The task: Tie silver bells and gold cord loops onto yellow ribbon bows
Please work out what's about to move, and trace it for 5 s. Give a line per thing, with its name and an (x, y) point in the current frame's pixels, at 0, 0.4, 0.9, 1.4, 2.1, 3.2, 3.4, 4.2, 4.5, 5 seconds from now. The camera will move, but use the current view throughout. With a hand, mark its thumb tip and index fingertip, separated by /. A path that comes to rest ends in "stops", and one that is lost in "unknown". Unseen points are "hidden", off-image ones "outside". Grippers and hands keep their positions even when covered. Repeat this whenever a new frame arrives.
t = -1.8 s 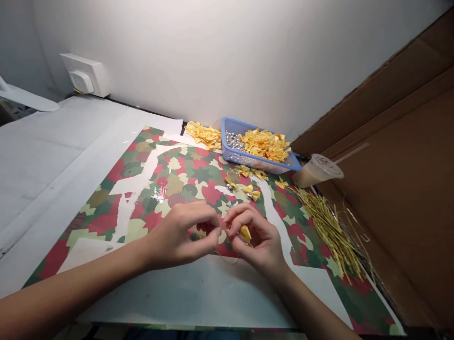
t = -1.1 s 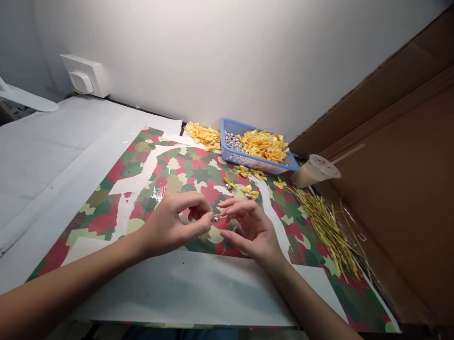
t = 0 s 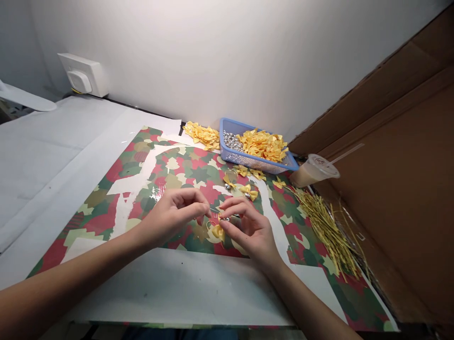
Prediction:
yellow ribbon bow: (218, 231) (214, 225) (216, 221) (213, 231) (210, 229) (228, 222) (252, 238) (252, 235) (259, 225) (249, 233)
small silver bell: (221, 217) (221, 221) (220, 216) (215, 223) (215, 227) (235, 232) (240, 236) (235, 232) (241, 225) (238, 236)
thin gold cord: (211, 224) (211, 215) (210, 215) (209, 216) hidden (217, 222) (224, 223) (220, 224) (222, 245) (223, 247)
left hand: (210, 206)/(207, 218) (208, 207)/(208, 218) (207, 207)/(204, 218) (206, 204)/(203, 214) (212, 211)/(209, 223) (205, 207)/(202, 218) (205, 212)/(203, 222) (206, 209)/(200, 218) (205, 207)/(200, 218) (211, 231)/(207, 245)
right hand: (221, 220)/(221, 221) (220, 222)/(219, 220) (223, 221)/(222, 223) (223, 225)/(228, 229) (216, 226)/(216, 227) (228, 229)/(230, 234) (229, 236)/(237, 237) (233, 235)/(240, 239) (239, 230)/(247, 227) (236, 244)/(236, 231)

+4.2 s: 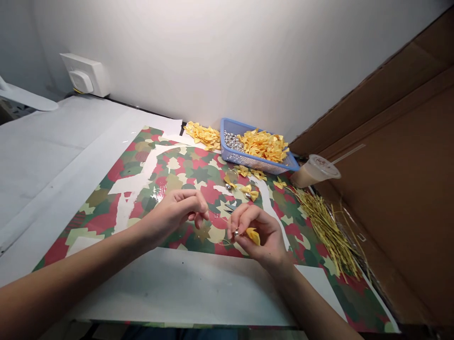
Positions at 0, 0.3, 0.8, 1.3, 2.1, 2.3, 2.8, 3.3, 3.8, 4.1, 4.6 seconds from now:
yellow ribbon bow: (253, 235) (260, 225) (250, 233) (241, 236) (238, 239) (234, 247) (245, 257) (248, 258) (249, 253) (246, 248) (246, 249)
small silver bell: (236, 232) (242, 225) (239, 236) (233, 244) (232, 245) (233, 248) (236, 257) (237, 258) (235, 254) hidden hidden
thin gold cord: (221, 224) (223, 244) (224, 247) (225, 242) (222, 242) (222, 244) (223, 248) (223, 248) (224, 247) (222, 241) (219, 232)
left hand: (206, 208)/(201, 218) (206, 207)/(201, 218) (212, 231)/(208, 245) (226, 250)/(232, 237) (219, 235)/(212, 254) (214, 237)/(205, 253) (215, 244)/(202, 249) (212, 246)/(199, 247) (213, 245)/(200, 249) (207, 239)/(197, 243) (202, 226)/(189, 230)
right hand: (234, 235)/(241, 239) (239, 230)/(248, 227) (237, 244)/(237, 231) (234, 254)/(232, 240) (224, 254)/(231, 245) (222, 262)/(229, 245) (240, 272)/(239, 248) (244, 272)/(241, 248) (240, 269)/(242, 246) (252, 268)/(246, 239) (248, 265)/(241, 248)

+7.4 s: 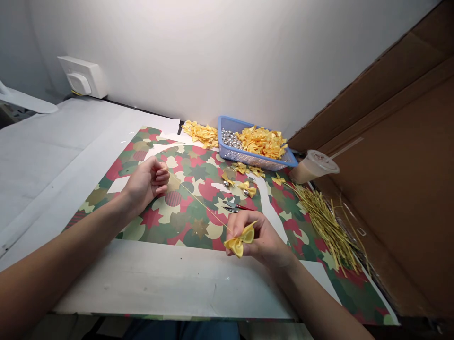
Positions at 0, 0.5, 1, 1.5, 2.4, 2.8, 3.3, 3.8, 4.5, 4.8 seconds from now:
yellow ribbon bow: (240, 240) (241, 240) (243, 235) hidden hidden (169, 210) (169, 210) (179, 217) (195, 210) (208, 200)
small silver bell: hidden hidden hidden hidden hidden hidden (169, 220) (171, 218) (188, 219) (196, 220)
thin gold cord: (199, 201) (199, 201) (200, 197) (211, 184) (205, 204) (213, 229) (213, 235) (210, 243) (201, 237) hidden
left hand: (164, 169)/(155, 174) (164, 168)/(154, 172) (165, 168)/(155, 172) (174, 175)/(156, 176) (202, 214)/(223, 202) (209, 266)/(231, 224) (183, 209)/(187, 204) (174, 226)/(177, 218) (198, 216)/(188, 214) (202, 209)/(203, 204)
right hand: (239, 253)/(236, 238) (239, 251)/(236, 236) (242, 245)/(238, 231) (256, 187)/(260, 192) (221, 216)/(211, 226) (217, 239)/(204, 256) (248, 236)/(236, 248) (233, 258)/(230, 256) (193, 225)/(196, 226) (202, 208)/(204, 220)

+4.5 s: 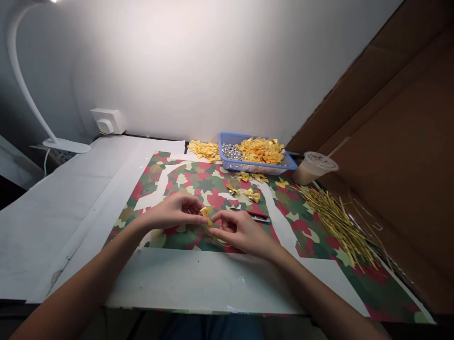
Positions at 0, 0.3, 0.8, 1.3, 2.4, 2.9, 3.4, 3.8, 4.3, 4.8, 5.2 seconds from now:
yellow ribbon bow: (207, 216) (216, 207) (221, 205) (226, 209) (209, 197) (207, 196) (192, 176) (196, 180) (197, 184) (197, 185) (176, 232)
small silver bell: (203, 225) (209, 225) (221, 224) (221, 228) hidden hidden hidden hidden hidden hidden hidden
thin gold cord: (216, 240) hidden hidden hidden (227, 182) (222, 180) (210, 165) (214, 161) (218, 158) (216, 159) (205, 184)
left hand: (210, 221)/(203, 221) (214, 215)/(214, 211) (215, 217)/(214, 209) (216, 212)/(218, 215) (209, 203)/(209, 202) (207, 202)/(211, 200) (190, 183)/(194, 178) (194, 187)/(199, 181) (199, 190)/(203, 186) (201, 192)/(204, 189) (204, 205)/(214, 188)
right hand: (208, 230)/(211, 231) (214, 215)/(216, 225) (218, 212)/(219, 223) (218, 212)/(213, 215) (242, 183)/(241, 168) (227, 165)/(222, 155) (220, 167)/(218, 164) (221, 152)/(222, 148) (225, 133)/(223, 123) (213, 127)/(211, 120) (193, 145)/(190, 145)

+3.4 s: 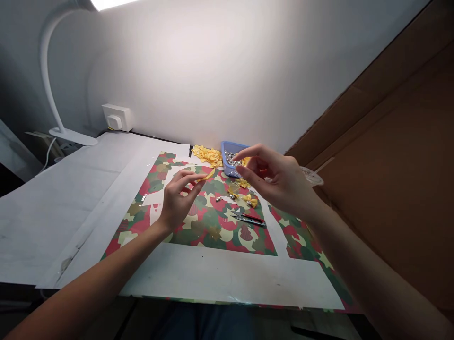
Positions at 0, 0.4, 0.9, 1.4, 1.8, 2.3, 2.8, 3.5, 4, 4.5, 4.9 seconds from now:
yellow ribbon bow: (209, 175) (212, 179) (213, 182) (213, 183) (213, 215) (209, 222) (208, 215) (222, 204) (229, 208) (229, 206) (230, 210)
thin gold cord: (226, 167) (230, 164) (235, 161) (233, 162) (228, 181) (231, 182) (232, 180) (247, 177) (252, 181) (251, 174) (244, 172)
left hand: (202, 182)/(207, 177) (205, 186)/(211, 181) (209, 189)/(214, 186) (211, 191)/(214, 189) (213, 203)/(224, 188) (224, 208)/(230, 200) (221, 204)/(227, 197) (221, 206)/(227, 197) (227, 211)/(230, 210) (227, 204)/(229, 207) (229, 207)/(229, 212)
right hand: (238, 169)/(236, 166) (243, 156)/(243, 153) (252, 141)/(251, 133) (243, 136)/(242, 130) (221, 148)/(218, 147) (223, 149)/(220, 147) (230, 143)/(231, 139) (247, 128)/(251, 125) (248, 123)/(253, 124) (253, 117)/(259, 121) (243, 122)/(247, 123)

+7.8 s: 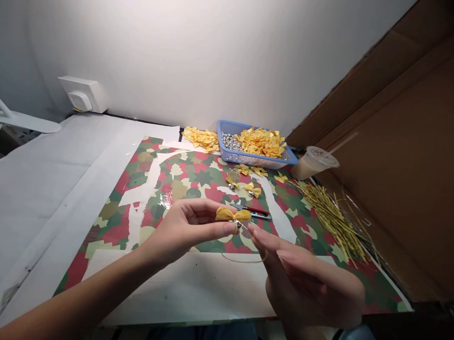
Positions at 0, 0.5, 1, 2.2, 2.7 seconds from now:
yellow ribbon bow: (233, 215) (230, 241) (231, 263) (228, 253) (235, 254)
small silver bell: (237, 225) (232, 249) (231, 272) (225, 261) (234, 260)
thin gold cord: (243, 261) (262, 274) (246, 281) (295, 291) (302, 274)
left hand: (240, 228)/(240, 218) (234, 252)/(234, 249) (230, 269)/(236, 271) (222, 262)/(228, 255) (233, 261)/(236, 255)
right hand: (252, 250)/(275, 251) (266, 257)/(281, 260) unknown

